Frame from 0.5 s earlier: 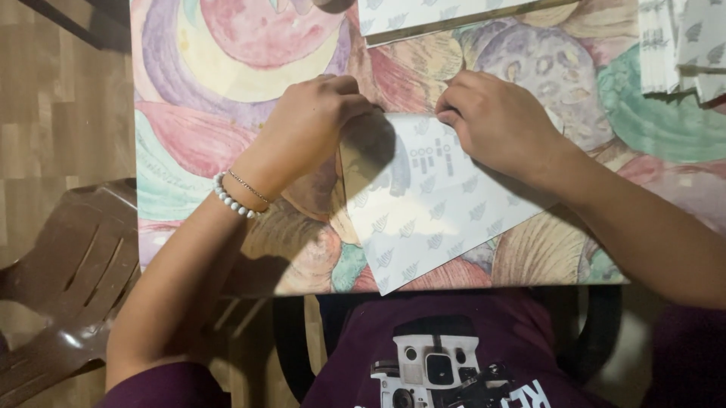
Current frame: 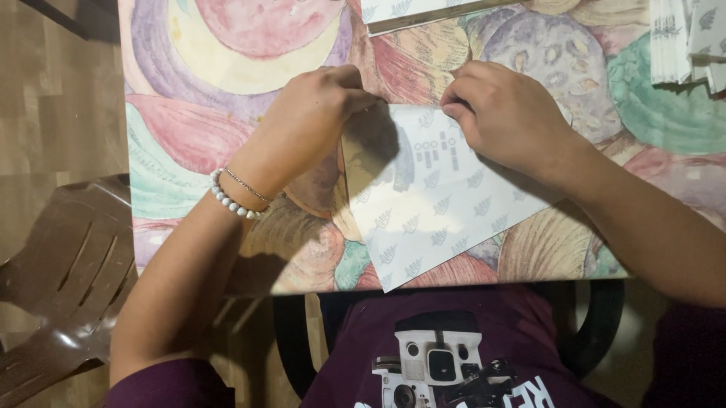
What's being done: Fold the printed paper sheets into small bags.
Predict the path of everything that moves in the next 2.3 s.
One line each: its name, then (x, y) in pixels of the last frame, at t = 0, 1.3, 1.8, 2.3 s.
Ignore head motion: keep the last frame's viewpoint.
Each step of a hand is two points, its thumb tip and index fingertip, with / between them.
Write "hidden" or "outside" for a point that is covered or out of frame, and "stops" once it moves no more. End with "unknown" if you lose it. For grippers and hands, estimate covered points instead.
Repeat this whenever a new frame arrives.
left hand: (353, 101)/(375, 107) (365, 142)/(368, 133) (312, 128)/(323, 139) (370, 158)/(397, 116)
right hand: (447, 107)/(451, 109) (479, 123)/(427, 116) (471, 127)/(404, 115) (475, 129)/(425, 117)

